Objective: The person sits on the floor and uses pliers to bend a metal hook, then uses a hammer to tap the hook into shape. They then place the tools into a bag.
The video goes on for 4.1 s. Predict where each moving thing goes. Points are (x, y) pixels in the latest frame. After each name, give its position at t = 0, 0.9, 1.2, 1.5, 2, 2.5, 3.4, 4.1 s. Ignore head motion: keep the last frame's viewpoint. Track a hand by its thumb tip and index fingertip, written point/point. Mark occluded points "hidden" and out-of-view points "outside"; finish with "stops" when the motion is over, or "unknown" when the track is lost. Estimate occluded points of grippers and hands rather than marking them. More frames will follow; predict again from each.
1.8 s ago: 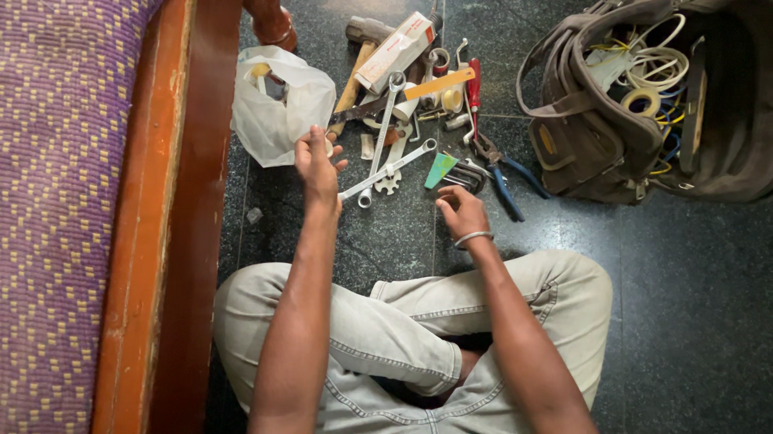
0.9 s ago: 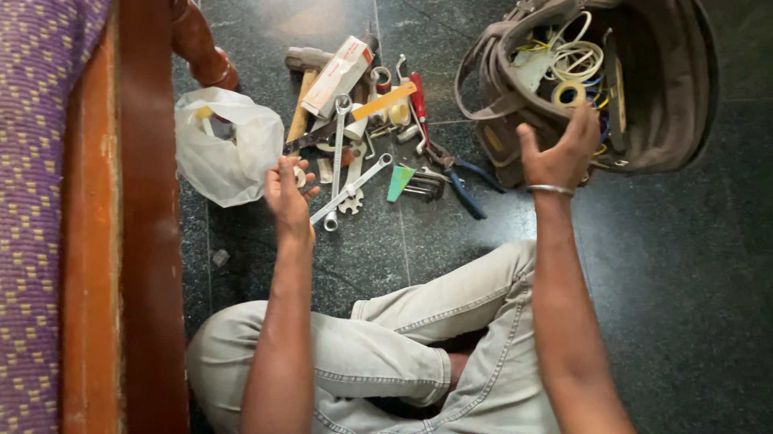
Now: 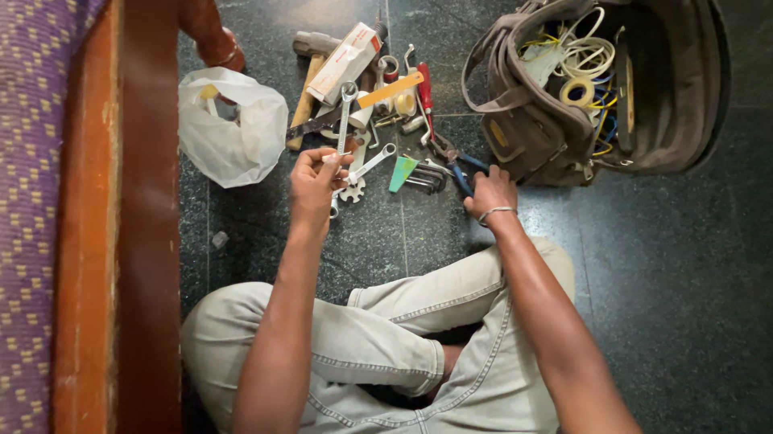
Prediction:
blue-handled pliers: (461, 165) (459, 201) (405, 214) (394, 217) (384, 222) (379, 227) stops
white hook clip with nail: (332, 159) (324, 158) (322, 157) (326, 167) (327, 168) (331, 170) (342, 174) (343, 174)
left hand: (335, 155)/(334, 153) (328, 155)/(332, 159) (322, 160)/(330, 152) (327, 162)/(334, 168) (330, 165)/(337, 168) (330, 164)/(340, 172) (348, 170)/(353, 176) (348, 169)/(352, 181)
right hand: (466, 202)/(477, 184) (437, 221)/(436, 215) (400, 252)/(390, 237) (401, 248)/(391, 221) (393, 256)/(378, 234) (388, 265)/(372, 236) (387, 264)/(372, 236) (371, 261)/(381, 244)

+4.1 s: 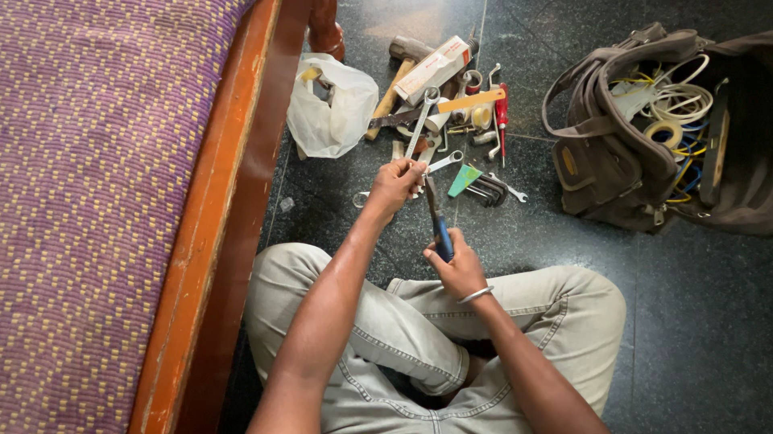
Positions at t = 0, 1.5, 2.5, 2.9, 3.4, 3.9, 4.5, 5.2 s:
white hook clip with nail: (418, 168) (410, 165) (399, 156) (414, 156) (425, 161) (427, 163) (423, 166) (412, 161)
left hand: (424, 163)/(424, 175) (408, 154)/(412, 168) (390, 144)/(396, 156) (409, 149)/(415, 156) (421, 155)/(427, 165) (426, 162)/(432, 169) (424, 165)/(426, 174) (412, 157)/(414, 163)
right hand: (427, 250)/(438, 238) (435, 235)/(430, 230) (443, 242)/(454, 225) (440, 241)/(448, 226) (442, 237)/(451, 221) (443, 238)/(453, 220) (444, 237)/(451, 222) (446, 241)/(448, 229)

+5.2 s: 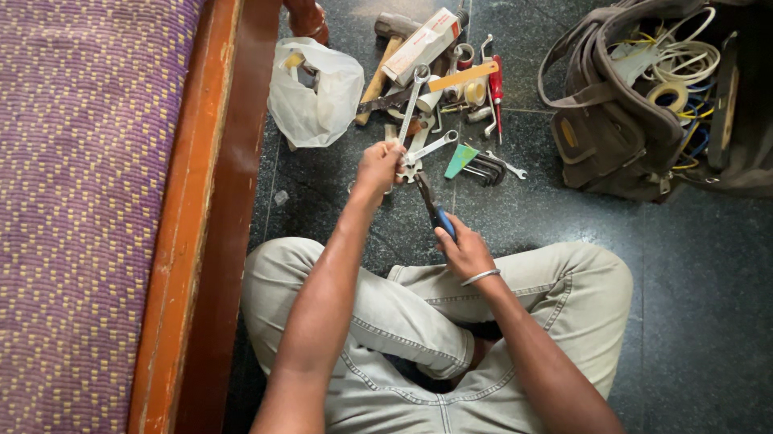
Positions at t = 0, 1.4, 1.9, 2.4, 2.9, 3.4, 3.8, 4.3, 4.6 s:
blue-handled pliers: (436, 213) (468, 197) (464, 194) (466, 193) (459, 203) (463, 201) (464, 201) (465, 208) (465, 208)
white hook clip with nail: (400, 151) hidden (408, 205) stops
silver ring spanner: (413, 157) (413, 157) (409, 148) (415, 150) (404, 155) (398, 152) (394, 139) (394, 148) (394, 148)
flat notched multi-wrench: (413, 157) (413, 157) (413, 157) (413, 157) (413, 157) (413, 157) (413, 148) (413, 140) (415, 136)
left hand: (400, 146)/(404, 153) (419, 205)/(406, 189) (408, 172)/(414, 165) (403, 165)/(409, 158) (397, 160)/(399, 152) (393, 166)/(396, 155) (381, 150)/(384, 139) (381, 140)/(384, 132) (385, 142)/(389, 133)
right hand: (438, 230)/(441, 217) (468, 214)/(479, 196) (464, 213)/(473, 196) (463, 213)/(473, 194) (458, 229)/(475, 198) (457, 212)/(474, 194) (454, 210)/(466, 194) (424, 192)/(429, 182) (404, 156)/(412, 154)

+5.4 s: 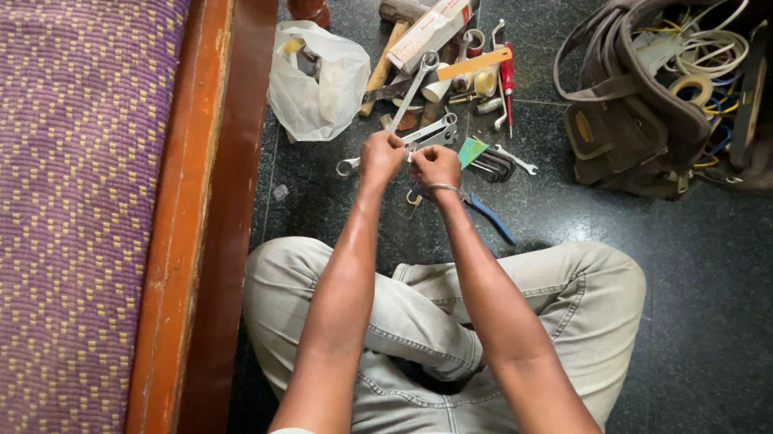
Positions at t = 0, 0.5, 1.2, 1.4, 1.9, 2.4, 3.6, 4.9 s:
blue-handled pliers: (476, 209) (476, 209) (476, 209) (476, 209) (476, 209) (464, 222) (472, 232) (451, 241)
white hook clip with nail: (409, 153) (411, 154) (406, 157) (415, 155) (409, 156) (401, 157) (393, 156) (419, 159)
flat notched multi-wrench: (432, 140) (433, 138) (430, 138) (430, 140) (432, 163) stops
left hand: (402, 149)/(400, 144) (397, 144)/(394, 141) (397, 142)/(393, 140) (397, 139)/(392, 136) (420, 133)/(418, 135) (415, 157)/(410, 155) (409, 149)/(405, 151) (414, 158)/(417, 156)
right hand: (414, 153)/(415, 158) (417, 152)/(417, 156) (411, 158)/(415, 158) (423, 157)/(424, 155) (433, 165)/(435, 163) (459, 244)/(475, 224) (467, 242)/(458, 225) (443, 247)/(441, 231)

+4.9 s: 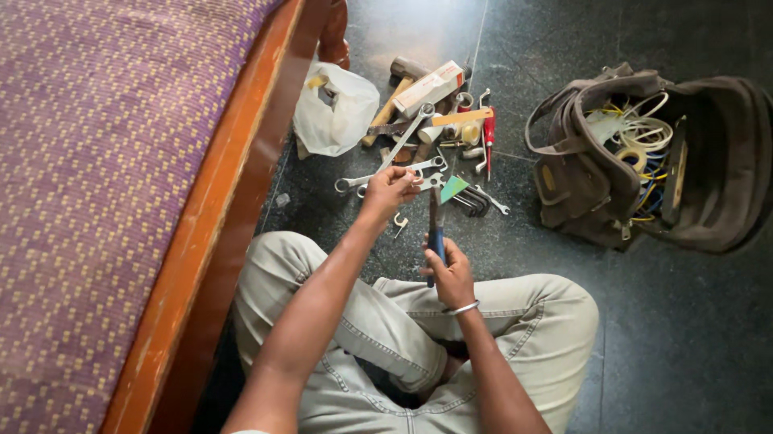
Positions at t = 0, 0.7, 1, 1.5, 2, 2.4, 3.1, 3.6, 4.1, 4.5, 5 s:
blue-handled pliers: (435, 234) (426, 230) (426, 230) (426, 230) (428, 229) (426, 228) (423, 223) (422, 223) (426, 222) (421, 221) (420, 225)
left hand: (410, 174)/(413, 174) (416, 179)/(417, 180) (417, 180)/(418, 181) (417, 182)/(418, 182) (420, 184)/(422, 188) (421, 185)/(422, 192) (412, 180)/(415, 187) (410, 176)/(414, 181) (419, 176)/(423, 186) (413, 173)/(417, 181) (413, 171)/(416, 181)
right hand: (428, 251)/(427, 239) (421, 250)/(421, 248) (421, 249)/(420, 244) (421, 250)/(421, 247) (423, 247)/(424, 250) (419, 243)/(428, 255) (417, 240)/(427, 249) (416, 240)/(427, 243) (417, 238)/(429, 243) (413, 238)/(422, 243) (411, 239)/(416, 249)

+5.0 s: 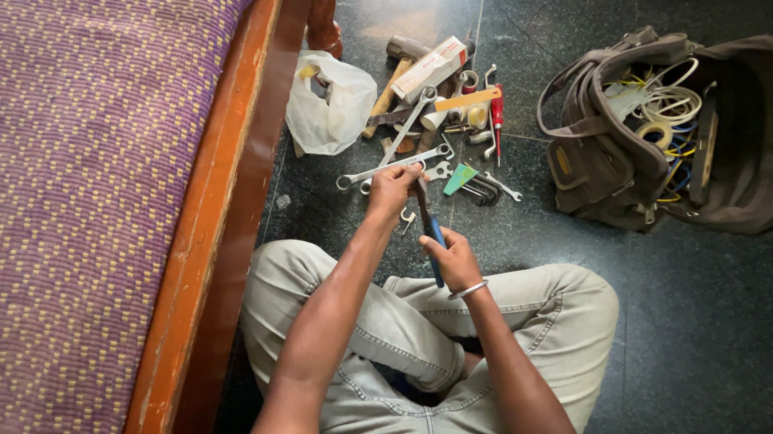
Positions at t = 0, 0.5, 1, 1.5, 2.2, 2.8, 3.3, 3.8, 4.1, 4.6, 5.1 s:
white hook clip with nail: (419, 166) (417, 165) (416, 166) (415, 166) (414, 165) (427, 170) (423, 171) (425, 171) (426, 171) (431, 164) (436, 173)
left hand: (418, 165)/(423, 175) (414, 163)/(419, 171) (413, 163)/(418, 170) (413, 163)/(417, 171) (412, 163)/(417, 169) (425, 167)/(425, 175) (422, 160)/(417, 169) (426, 163)/(425, 175) (421, 158)/(428, 171) (428, 162)/(435, 163) (436, 176)/(426, 170)
right hand: (422, 239)/(427, 248) (421, 238)/(429, 245) (423, 240)/(431, 244) (424, 241)/(431, 246) (430, 241)/(440, 239) (428, 245)/(428, 246) (432, 249)/(424, 240) (434, 248)/(424, 240) (434, 247)/(424, 239) (437, 245)/(424, 240) (440, 241)/(431, 242)

